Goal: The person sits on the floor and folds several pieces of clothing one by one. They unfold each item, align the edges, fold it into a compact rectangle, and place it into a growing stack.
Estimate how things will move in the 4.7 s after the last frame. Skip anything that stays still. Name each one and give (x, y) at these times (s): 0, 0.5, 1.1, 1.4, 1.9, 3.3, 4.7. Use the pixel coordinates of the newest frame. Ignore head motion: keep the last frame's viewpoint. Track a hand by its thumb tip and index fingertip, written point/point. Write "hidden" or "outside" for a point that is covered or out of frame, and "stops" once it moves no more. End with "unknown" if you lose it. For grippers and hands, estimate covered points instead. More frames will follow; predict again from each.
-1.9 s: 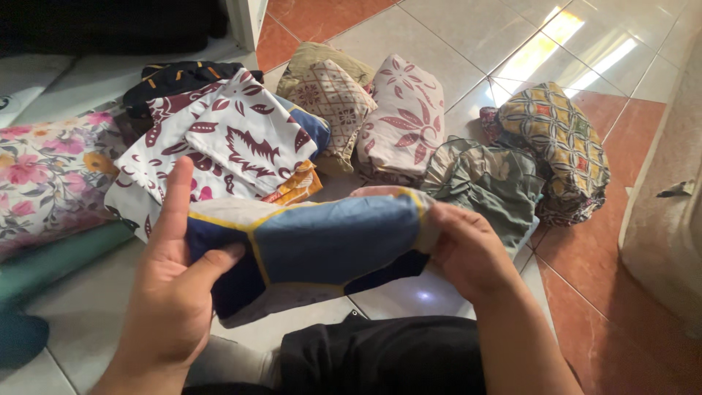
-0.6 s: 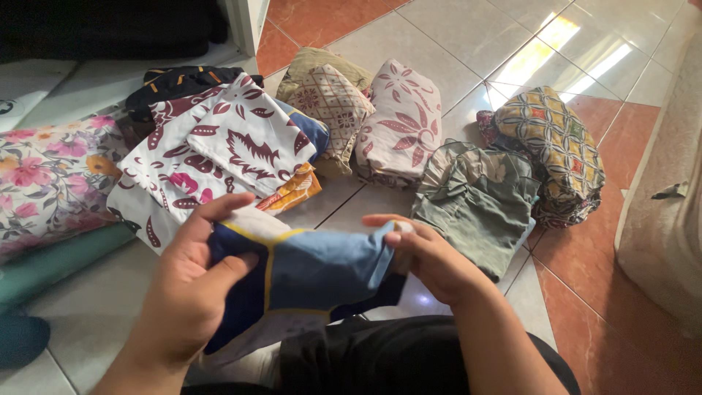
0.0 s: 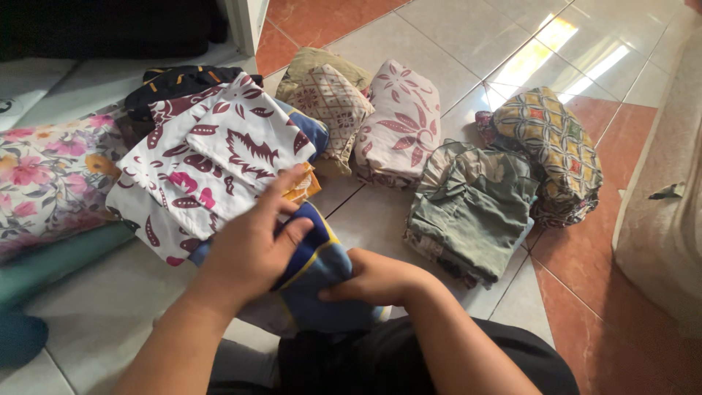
blue geometric cloth with yellow lines: (313, 280) (337, 230) (336, 254) (352, 210) (346, 260) (472, 201) (482, 205)
left hand: (304, 227)/(295, 171) (316, 244)/(305, 232) (301, 237)/(307, 224) (297, 234)/(308, 220) (303, 274)/(302, 264) (317, 249)/(321, 242) (330, 301)/(326, 286)
right hand: (324, 300)/(316, 287) (354, 227)/(346, 216) (368, 220)/(352, 224) (373, 246)/(369, 222) (379, 266)/(372, 263) (488, 204)/(491, 198) (514, 216)/(524, 237)

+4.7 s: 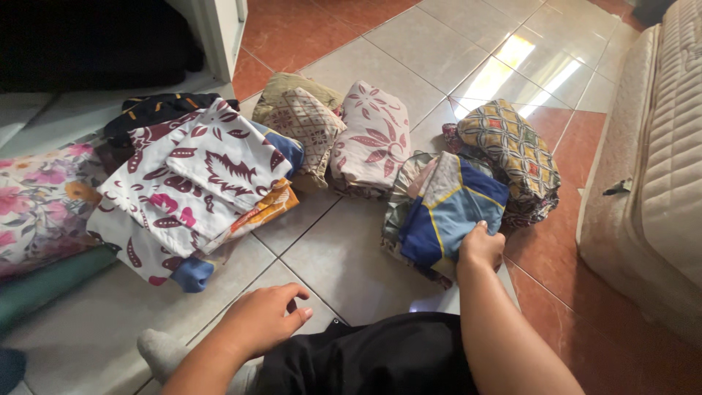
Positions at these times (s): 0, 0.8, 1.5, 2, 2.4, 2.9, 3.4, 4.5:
white and maroon floral cloth: (192, 184) (192, 184) (192, 184) (196, 176) (183, 186) (193, 183) (196, 180) (306, 262)
left hand: (310, 313)/(305, 300) (310, 318)/(308, 303) (234, 232)/(209, 207) (177, 213)/(161, 216) (180, 208)/(157, 198) (228, 242)/(203, 193) (230, 225)/(205, 195) (262, 265)/(247, 234)
right hand: (481, 219)/(493, 237) (413, 197)/(437, 186) (422, 179)/(442, 163) (366, 242)/(372, 222) (335, 263)/(335, 250) (311, 265)/(314, 253) (309, 265)/(311, 256) (359, 224)/(346, 219)

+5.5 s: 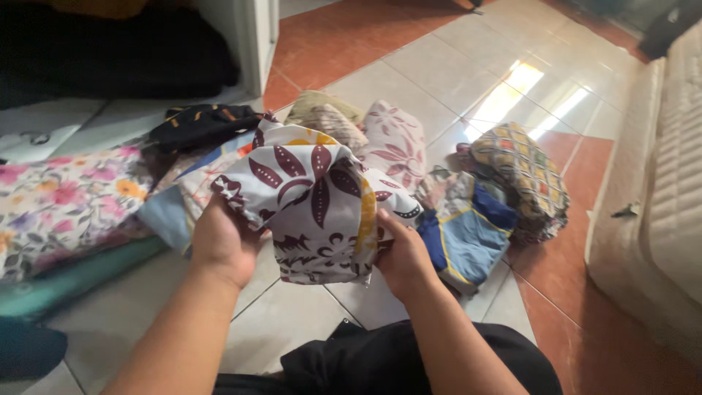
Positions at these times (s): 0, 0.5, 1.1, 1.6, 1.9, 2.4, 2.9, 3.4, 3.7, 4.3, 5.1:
white and maroon floral cloth: (316, 203) (263, 238) (283, 213) (267, 204) (260, 204) (237, 196) (290, 213) (275, 268) (263, 283) (293, 237) (347, 208)
left hand: (225, 181)/(248, 170) (124, 172)/(161, 155) (149, 178)/(166, 176) (337, 260)/(313, 221) (294, 213)/(299, 203) (96, 165)/(101, 156) (150, 155)/(155, 157) (327, 284)/(307, 222) (287, 248)/(275, 240) (203, 218)/(245, 226) (295, 173)/(297, 149)
right hand: (382, 216)/(366, 219) (385, 214)/(379, 212) (404, 202)/(403, 198) (390, 204)/(391, 203) (374, 217)/(382, 193) (412, 206)/(408, 196) (478, 216)/(445, 207) (355, 213)/(339, 197) (352, 311)/(348, 250) (428, 144)/(376, 151) (446, 202)/(418, 187)

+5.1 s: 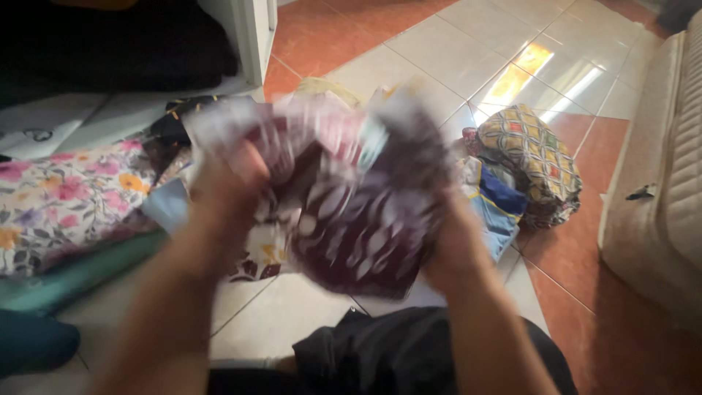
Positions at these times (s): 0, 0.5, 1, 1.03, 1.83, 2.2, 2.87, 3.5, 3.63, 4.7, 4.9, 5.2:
white and maroon floral cloth: (335, 192) (300, 207) (311, 183) (309, 196) (333, 239) (342, 228) (296, 220) (329, 208) (332, 220) (287, 206) (303, 202) (309, 205)
left hand: (274, 157)/(277, 133) (100, 135)/(159, 142) (196, 154)/(220, 145) (206, 155)/(238, 156) (208, 157)/(251, 173) (208, 231)/(245, 190) (101, 160)/(168, 175) (164, 181)/(184, 156) (177, 196)/(194, 173) (157, 154)/(175, 150) (154, 161)/(170, 142) (159, 161)/(167, 141)
right hand: (439, 181)/(409, 166) (485, 177)/(419, 171) (490, 174)/(469, 142) (470, 165)/(453, 141) (461, 188)/(428, 175) (494, 177)/(455, 152) (479, 173)/(470, 139) (528, 188)/(514, 133) (545, 185)/(501, 161) (422, 213)/(438, 147) (461, 182)/(479, 141) (480, 178)/(501, 150)

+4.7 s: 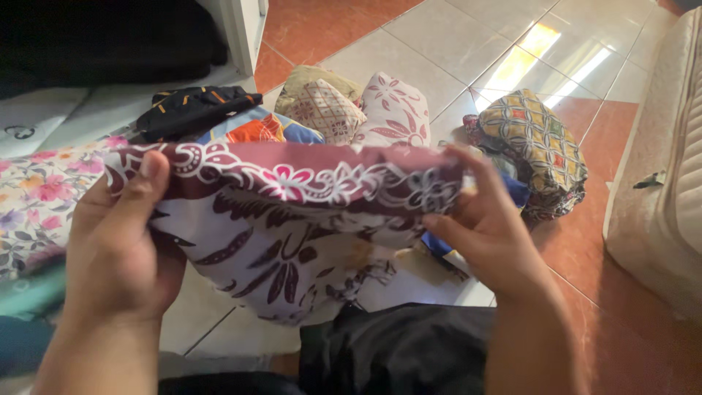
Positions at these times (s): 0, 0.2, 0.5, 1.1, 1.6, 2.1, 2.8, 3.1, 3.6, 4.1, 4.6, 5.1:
white and maroon floral cloth: (291, 219) (307, 215) (313, 218) (316, 225) (366, 197) (307, 248) (321, 238) (319, 214) (316, 203) (317, 207) (317, 216) (313, 253)
left hand: (157, 169)/(177, 165) (155, 178)/(171, 157) (160, 177)/(168, 156) (186, 192)/(195, 173) (229, 203)/(230, 178) (257, 219)/(250, 215) (231, 199)/(247, 190) (211, 186)/(235, 184) (205, 205)/(220, 186) (212, 177)/(219, 159) (227, 190)/(242, 181) (279, 284)/(269, 290)
right hand: (431, 224)/(446, 154) (471, 191)/(490, 148) (491, 187)/(513, 157) (440, 197)/(443, 171) (557, 196)/(577, 160) (381, 230)/(375, 227) (427, 201)/(417, 186) (442, 187)/(446, 159) (448, 191)/(459, 154) (459, 185)/(466, 157) (427, 191)/(431, 161) (372, 268)/(378, 268)

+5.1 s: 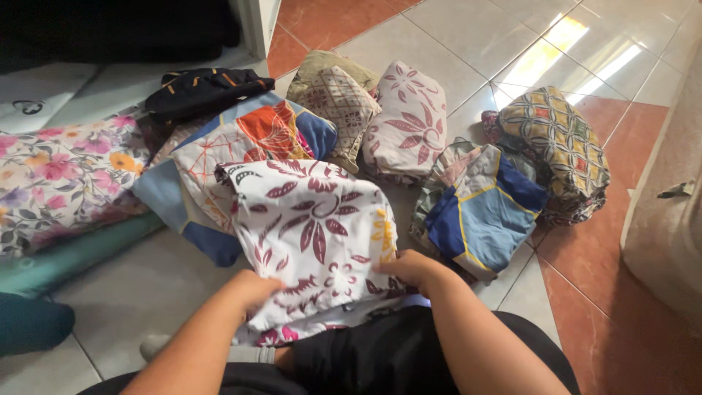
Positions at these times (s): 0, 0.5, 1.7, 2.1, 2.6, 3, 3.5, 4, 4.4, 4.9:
white and maroon floral cloth: (316, 247) (309, 246) (312, 252) (312, 253) (315, 260) (326, 253) (325, 256) (317, 214) (320, 244) (324, 211)
left hand: (280, 277)/(269, 281) (257, 241)/(244, 236) (276, 260)/(255, 252) (291, 301)/(271, 296) (281, 280)/(241, 272) (274, 251)/(276, 239) (249, 209)/(268, 207) (228, 211)/(244, 198) (225, 200)/(244, 176) (215, 213)/(235, 178)
right hand: (376, 265)/(382, 265) (383, 248)/(393, 248) (386, 241)/(381, 246) (394, 298)/(397, 292) (375, 250)/(396, 255) (411, 225)/(398, 223) (434, 195)/(398, 195) (430, 198)/(402, 193) (442, 204)/(404, 193) (446, 227)/(419, 185)

